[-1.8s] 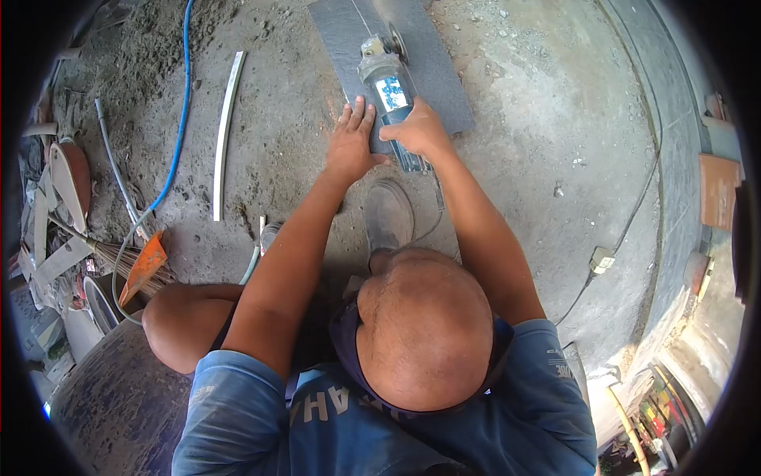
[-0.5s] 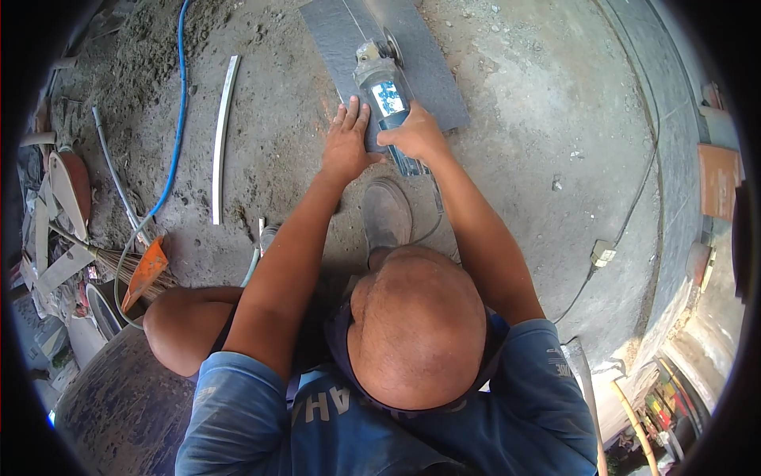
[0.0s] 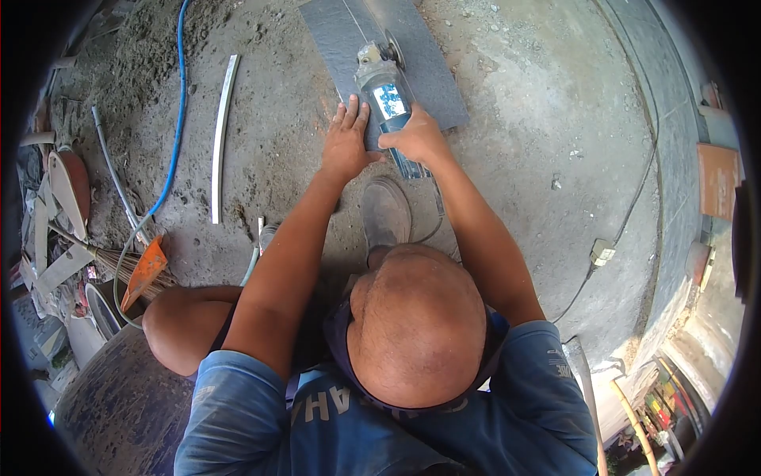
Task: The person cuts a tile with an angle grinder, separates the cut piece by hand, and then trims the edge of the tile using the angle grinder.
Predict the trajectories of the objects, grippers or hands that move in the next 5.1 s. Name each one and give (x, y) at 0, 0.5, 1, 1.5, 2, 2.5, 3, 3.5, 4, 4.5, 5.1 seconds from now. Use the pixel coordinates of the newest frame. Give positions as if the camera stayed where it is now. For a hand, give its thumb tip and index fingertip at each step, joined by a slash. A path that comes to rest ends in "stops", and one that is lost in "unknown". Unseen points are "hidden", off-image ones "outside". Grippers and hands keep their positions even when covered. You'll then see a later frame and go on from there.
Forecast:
blue angle grinder: (388, 100) (391, 104) (392, 107) (393, 110) (393, 112) (395, 115) (396, 117) (396, 121) (395, 122) stops
right hand: (386, 142)/(412, 114) (387, 144)/(415, 114) (389, 150)/(415, 120) (390, 154)/(419, 120) (390, 156)/(422, 120) (390, 158)/(423, 122) (392, 158)/(424, 123) (392, 161)/(422, 127) (392, 164)/(420, 130) (392, 166)/(423, 130) (396, 171)/(425, 134)

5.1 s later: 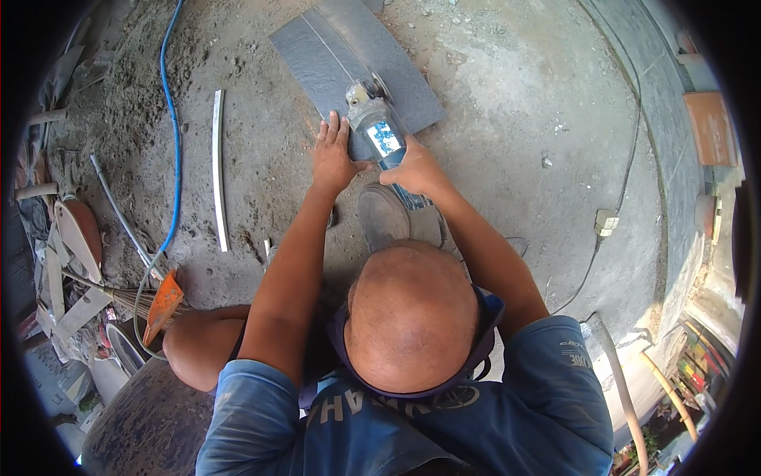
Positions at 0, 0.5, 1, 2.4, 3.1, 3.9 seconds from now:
blue angle grinder: (382, 137) (383, 138) hidden (386, 147) (385, 152) (384, 158)

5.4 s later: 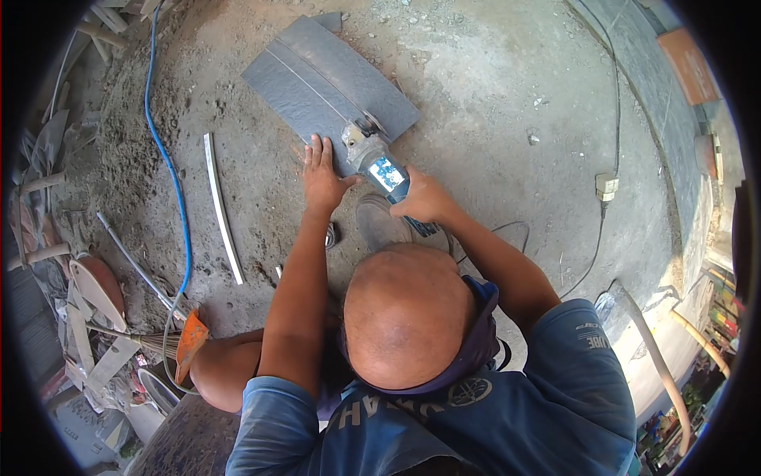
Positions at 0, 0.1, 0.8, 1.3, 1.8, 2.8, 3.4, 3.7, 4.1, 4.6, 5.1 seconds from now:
blue angle grinder: (385, 173) (384, 172) (384, 177) (380, 178) (382, 185) (380, 197) (375, 192) (389, 206) (478, 180) (471, 170) (466, 152)
narrow gray tile strip: (350, 77) (350, 77) (350, 77) (350, 77) (350, 77) (350, 77) (350, 77) (350, 77) (350, 77) (304, 69) (303, 59)
right hand: (396, 210)/(409, 174) (395, 211)/(408, 173) (394, 214)/(405, 182) (391, 217)/(401, 176) (392, 224)/(403, 187) (393, 234)/(403, 198) (385, 232)/(396, 198) (399, 248)/(407, 210) (465, 227)/(477, 194) (457, 212)/(467, 184) (450, 188)/(463, 168)

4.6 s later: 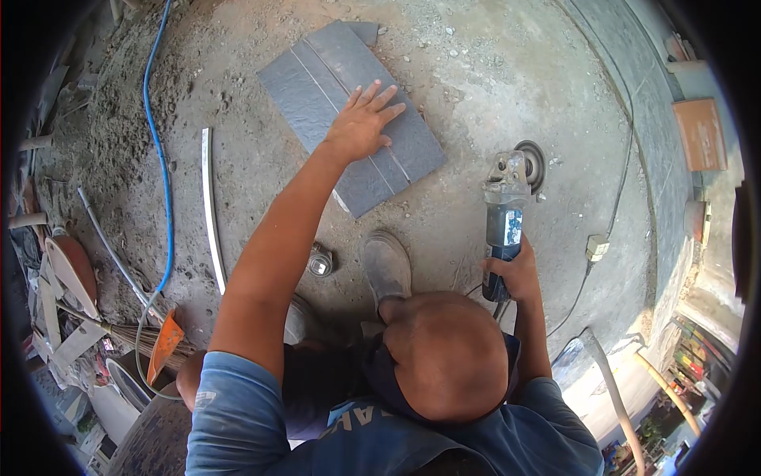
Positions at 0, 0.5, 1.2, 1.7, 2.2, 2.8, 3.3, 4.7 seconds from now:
blue angle grinder: (505, 223) (504, 203) (513, 199) (508, 197) (514, 202) (518, 199) (514, 195) (510, 175)
large gray tile: (329, 123) (329, 123) (329, 123) (329, 123) (329, 123) (329, 123) (358, 115) (344, 117)
narrow gray tile strip: (380, 101) (374, 90) (230, 113) (229, 202) (250, 214) (258, 208) stops
left hand: (386, 143)/(401, 106) (383, 124)/(405, 93) (250, 70)/(237, 90) (226, 168)/(217, 187) (251, 184)/(231, 207) (311, 136)/(285, 130) (355, 130)/(328, 124) (353, 153)/(324, 156)
right hand: (484, 263)/(498, 235) (483, 238)/(496, 218) (491, 238)/(502, 212) (490, 235)/(502, 208) (497, 236)/(508, 209) (496, 240)/(507, 215) (494, 233)/(507, 209) (488, 216)/(501, 187)

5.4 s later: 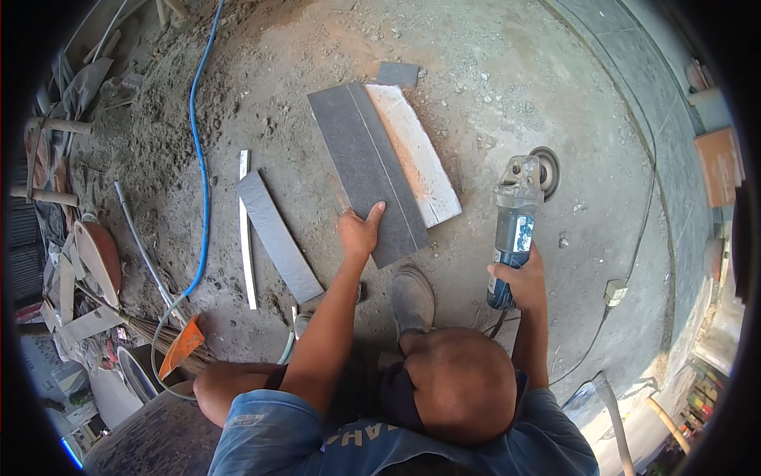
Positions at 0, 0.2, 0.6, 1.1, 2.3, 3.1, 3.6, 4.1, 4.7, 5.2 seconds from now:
blue angle grinder: (515, 228) (515, 229) (522, 232) (526, 233) (444, 170) (395, 144) (361, 121) (338, 104) stops
large gray tile: (367, 170) (369, 171) (362, 175) (428, 142) (376, 157) (381, 160) (383, 169) stops
left hand: (381, 204)/(366, 210) (383, 204)/(365, 215) (371, 207)/(361, 217) (434, 169)/(418, 189) (392, 195)/(360, 186) (381, 194)/(354, 181) (363, 124)/(357, 116) (349, 106)/(345, 102) stops
right hand: (494, 267)/(507, 240) (493, 265)/(506, 239) (499, 268)/(514, 241) (503, 269)/(517, 243) (433, 215)/(445, 181) (395, 188)/(415, 156) (367, 161)/(387, 130) (347, 143)/(365, 116) stops

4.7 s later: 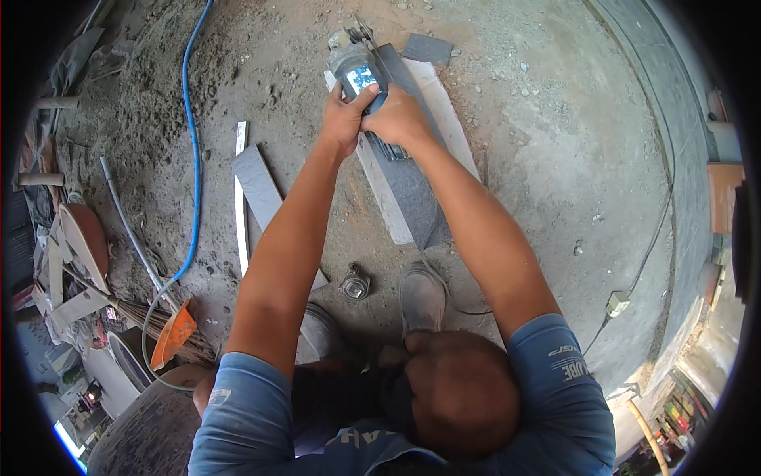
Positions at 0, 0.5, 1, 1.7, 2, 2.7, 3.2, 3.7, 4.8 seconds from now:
left hand: (376, 86)/(357, 77) (375, 85)/(359, 75) (371, 86)/(360, 72) (373, 86)/(359, 76) (372, 85)/(358, 76) (395, 205)/(384, 181) (415, 241)/(400, 185) (413, 251)/(398, 186) (412, 251)/(399, 186)

